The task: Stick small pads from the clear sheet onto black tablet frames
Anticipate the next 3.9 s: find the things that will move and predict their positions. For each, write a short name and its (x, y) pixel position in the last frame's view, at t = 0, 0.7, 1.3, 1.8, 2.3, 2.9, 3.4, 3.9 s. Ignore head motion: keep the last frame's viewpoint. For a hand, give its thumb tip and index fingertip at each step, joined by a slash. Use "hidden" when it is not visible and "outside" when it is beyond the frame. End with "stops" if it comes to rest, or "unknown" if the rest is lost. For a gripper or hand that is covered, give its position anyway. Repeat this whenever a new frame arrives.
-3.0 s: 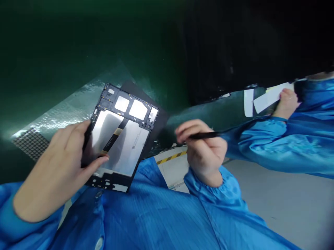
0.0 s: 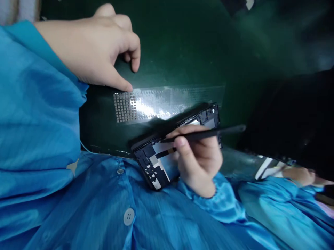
black tweezers: (204, 134) (173, 62) (164, 61) (208, 146) (221, 129) (164, 70) (242, 125) (216, 103)
left hand: (151, 73)/(127, 64) (157, 97)/(130, 67) (155, 78)/(133, 65) (136, 82)/(130, 61) (139, 94)/(127, 63) (156, 91)/(132, 69) unknown
right hand: (178, 135)/(183, 126) (141, 97)/(145, 87) (131, 92)/(138, 81) (179, 146)/(186, 140) (171, 132)/(178, 123) (129, 97)/(139, 86) (213, 122)/(220, 119) (179, 113)/(184, 106)

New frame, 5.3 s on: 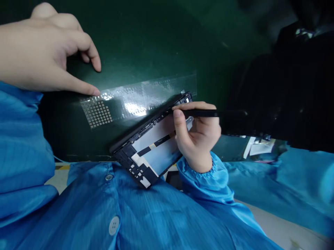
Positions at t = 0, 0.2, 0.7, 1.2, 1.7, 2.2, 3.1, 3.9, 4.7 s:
black tweezers: (209, 113) (145, 73) (115, 78) (233, 134) (232, 143) (256, 144) (178, 134) (236, 181) hidden
black tablet frame with silver panel: (156, 142) (156, 142) (156, 142) (167, 138) (171, 135) (166, 138) (159, 137) (186, 136) hidden
right hand: (178, 112)/(181, 108) (118, 105)/(121, 96) (92, 118)/(102, 96) (216, 135)/(214, 133) (208, 140)/(213, 138) (203, 142)/(221, 135) (144, 140)/(140, 135) (200, 160)/(196, 145) unknown

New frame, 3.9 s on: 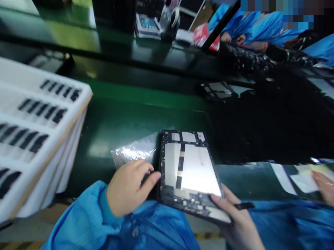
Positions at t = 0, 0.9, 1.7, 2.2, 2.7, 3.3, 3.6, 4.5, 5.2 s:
black tweezers: (243, 206) hidden hidden (223, 135) (140, 142) (136, 142) (153, 143) (137, 142) (167, 154)
black tablet frame with silver panel: (218, 90) hidden hidden (174, 186) (168, 179) stops
left hand: (156, 170)/(149, 166) (137, 133)/(131, 133) (129, 120)/(127, 122) (153, 175)/(150, 168) (127, 145)/(123, 142) (128, 151)/(128, 142) (128, 151)/(126, 141) (131, 151)/(129, 140) (137, 153)/(127, 140)

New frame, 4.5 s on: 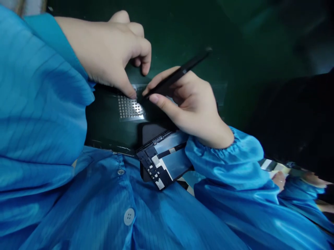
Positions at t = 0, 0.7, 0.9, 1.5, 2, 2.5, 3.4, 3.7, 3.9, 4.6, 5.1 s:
black tweezers: (176, 75) (227, 122) (211, 143) (190, 94) (165, 83) (241, 123) (169, 86) (167, 87) (259, 95) (268, 111) (166, 94)
left hand: (150, 92)/(142, 74) (171, 100)/(140, 73) (174, 99)/(141, 70) (159, 100)/(142, 70) (157, 97)/(151, 63) (155, 96)/(138, 67) (125, 95)/(137, 68) (126, 96)/(139, 68) (127, 99)/(136, 68) (135, 99)/(137, 66) (129, 98)/(138, 68)
right hand: (147, 104)/(151, 92) (191, 125)/(194, 120) (182, 143)/(188, 136) (153, 118)/(156, 109) (138, 111)/(145, 97) (210, 122)/(218, 116) (145, 106)/(143, 99) (148, 107)/(148, 101) (218, 100)/(216, 100) (203, 114)/(208, 106) (140, 113)/(141, 108)

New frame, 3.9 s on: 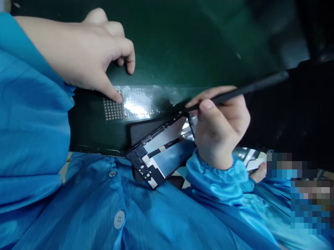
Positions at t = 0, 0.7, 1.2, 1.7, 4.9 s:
black tweezers: (232, 94) (241, 109) (149, 95) (242, 144) hidden
black tablet frame with silver panel: (167, 144) (167, 144) (167, 144) (180, 141) hidden
left hand: (114, 101)/(121, 69) (122, 100)/(122, 67) (115, 99)/(123, 69) (160, 143)/(148, 125) (244, 166)/(209, 132)
right hand: (197, 99)/(196, 99) (186, 113)/(189, 105) (126, 115)/(127, 110) (219, 144)/(220, 143) unknown

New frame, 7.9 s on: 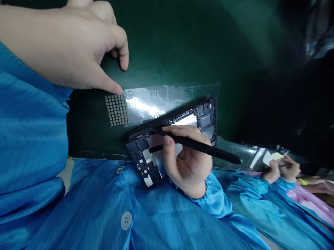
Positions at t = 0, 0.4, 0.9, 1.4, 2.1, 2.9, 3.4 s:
black tweezers: (199, 147) (152, 64) (259, 110) (254, 109) (153, 72) (247, 113) (153, 74)
right hand: (165, 138)/(172, 128) (120, 91)/(128, 81) (221, 105)/(227, 103) (203, 109)/(207, 102) (124, 98)/(127, 89) (214, 111)/(215, 107) (127, 100)/(127, 93)

